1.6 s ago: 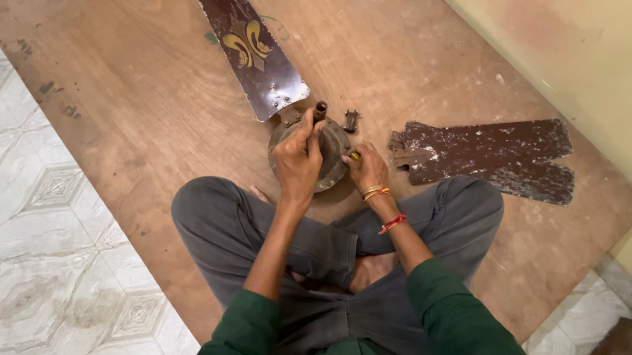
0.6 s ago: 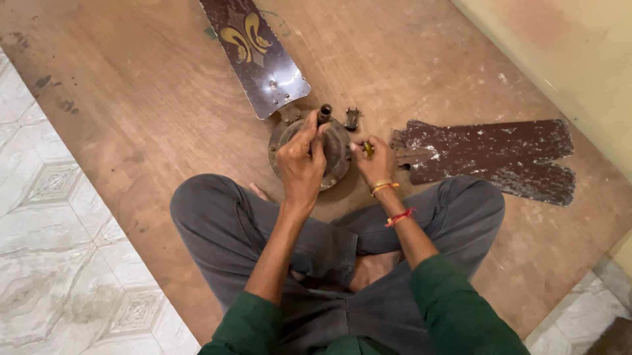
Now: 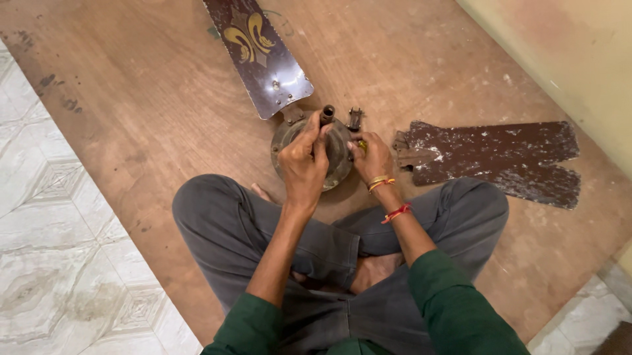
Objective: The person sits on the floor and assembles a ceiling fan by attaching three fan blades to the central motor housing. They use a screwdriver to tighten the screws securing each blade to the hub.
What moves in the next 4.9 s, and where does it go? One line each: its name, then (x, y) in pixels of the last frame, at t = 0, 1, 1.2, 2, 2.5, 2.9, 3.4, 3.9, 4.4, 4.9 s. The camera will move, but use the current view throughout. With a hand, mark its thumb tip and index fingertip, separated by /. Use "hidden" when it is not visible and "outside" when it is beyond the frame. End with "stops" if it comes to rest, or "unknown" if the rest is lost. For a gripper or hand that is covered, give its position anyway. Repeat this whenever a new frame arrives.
right hand: (350, 143)/(354, 136) (356, 148)/(351, 139) (347, 146)/(356, 143) (352, 148)/(352, 140) (347, 146)/(357, 144) (361, 152)/(345, 141) (359, 151)/(349, 141) (352, 146)/(355, 140) (362, 153)/(350, 144) (370, 142)/(359, 134)

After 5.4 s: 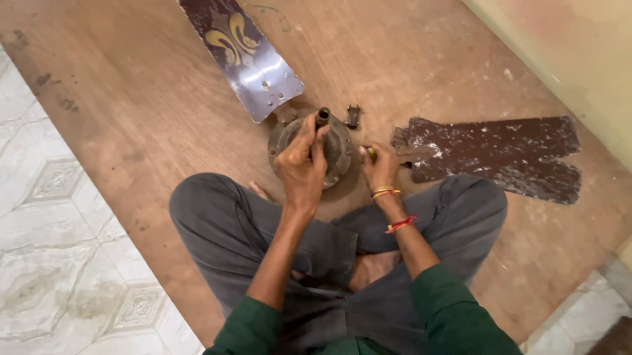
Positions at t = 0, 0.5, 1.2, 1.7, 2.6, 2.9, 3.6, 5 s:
small yellow screwdriver: (371, 153) (351, 154) (358, 150) (364, 149) (386, 167) (455, 142) (448, 150) (366, 121)
brown fan blade with gold motif: (489, 144) (489, 144) (489, 144) (489, 144) (489, 144) (489, 144) (497, 146) (445, 131)
left hand: (319, 133)/(312, 112) (319, 130)/(312, 112) (319, 130)/(310, 111) (315, 129)/(308, 111) (311, 128)/(300, 109) (311, 129)/(299, 110) (321, 135)/(313, 116) (317, 138)/(312, 114)
right hand: (362, 150)/(365, 147) (356, 158)/(353, 148) (346, 152)/(357, 149) (354, 160)/(352, 141) (374, 163)/(377, 158) (440, 120)/(432, 137) (405, 170)/(411, 144) (368, 138)/(364, 129)

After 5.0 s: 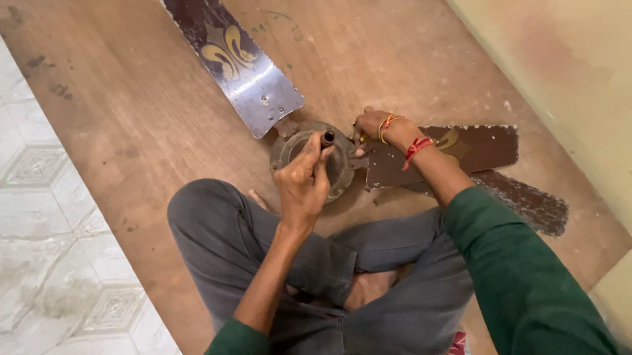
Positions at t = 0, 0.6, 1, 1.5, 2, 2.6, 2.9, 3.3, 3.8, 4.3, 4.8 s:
round fan motor housing with shaft and one blade: (313, 162) (308, 156) (313, 153) (317, 156) (316, 158) (315, 159) (313, 159) (319, 161) (328, 169) (330, 170) (323, 171)
small yellow screwdriver: (362, 139) (355, 139) (356, 138) (357, 140) (362, 144) (361, 146) (363, 145) (388, 171) (422, 207) (401, 205) (379, 183)
brown fan blade with gold motif: (440, 155) (436, 149) (441, 148) (444, 149) (444, 152) (442, 156) (442, 162) (447, 163) (470, 172) (473, 173) (462, 170)
left hand: (322, 153)/(319, 129) (322, 155)/(324, 132) (325, 155)/(328, 132) (323, 161)/(331, 142) (326, 160)/(328, 137) (324, 157)/(328, 136) (323, 161)/(329, 142) (330, 155)/(330, 137) stops
right hand: (364, 155)/(360, 147) (356, 156)/(350, 139) (357, 158)/(354, 149) (357, 158)/(356, 149) (357, 161)/(354, 154) (356, 161)/(355, 154) (356, 160)/(356, 152) (366, 139)/(363, 135) (388, 205)/(386, 205) (370, 200)/(369, 202) (364, 187)/(365, 178)

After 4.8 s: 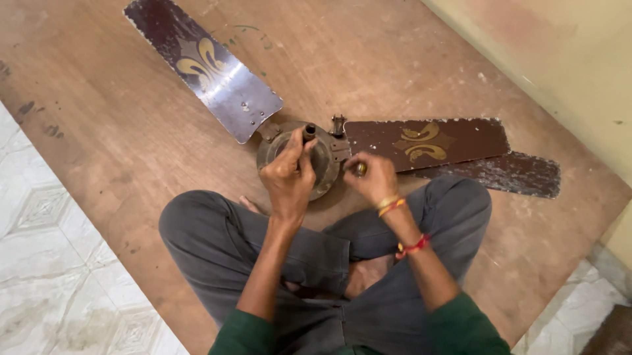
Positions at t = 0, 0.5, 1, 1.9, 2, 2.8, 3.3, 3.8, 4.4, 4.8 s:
small yellow screwdriver: (361, 169) (349, 154) (374, 147) (373, 149) (375, 149) (379, 160) (385, 184) (389, 203) (350, 200) (355, 143)
brown fan blade with gold motif: (427, 144) (410, 143) (415, 141) (418, 143) (418, 143) (423, 146) (424, 146) (427, 146) (425, 137) (419, 137)
small dark screw: hidden (333, 157) hidden hidden hidden hidden (335, 150) (341, 149) (339, 139) hidden
right hand: (347, 174)/(347, 165) (346, 157)/(338, 152) (345, 157)/(336, 151) (332, 154)/(337, 150) (332, 154)/(339, 152) (334, 164)/(341, 158) (361, 184)/(368, 186) (358, 196)/(357, 198) (344, 197)/(349, 194) (343, 146)/(342, 137)

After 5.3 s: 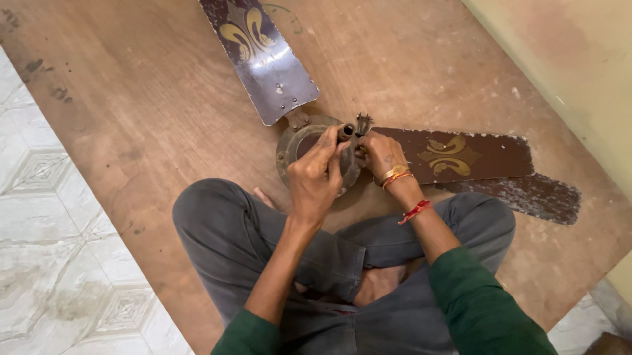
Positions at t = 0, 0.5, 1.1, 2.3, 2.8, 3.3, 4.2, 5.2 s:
round fan motor housing with shaft and one blade: (318, 157) (318, 161) (318, 161) (320, 163) (321, 166) (322, 165) (325, 170) (327, 173)
small yellow screwdriver: (363, 149) (365, 148) hidden (405, 168) (401, 171) (400, 166) (388, 162) (371, 168)
brown fan blade with gold motif: (448, 157) (449, 160) (450, 160) (453, 163) (456, 162) (457, 162) (464, 171) (467, 177)
right hand: (362, 153)/(361, 146) (353, 150)/(361, 148) (364, 152)/(364, 146) (356, 149)/(366, 147) (360, 155)/(361, 151) (353, 145)/(361, 148) (396, 162)/(396, 154) (373, 160)/(372, 138)

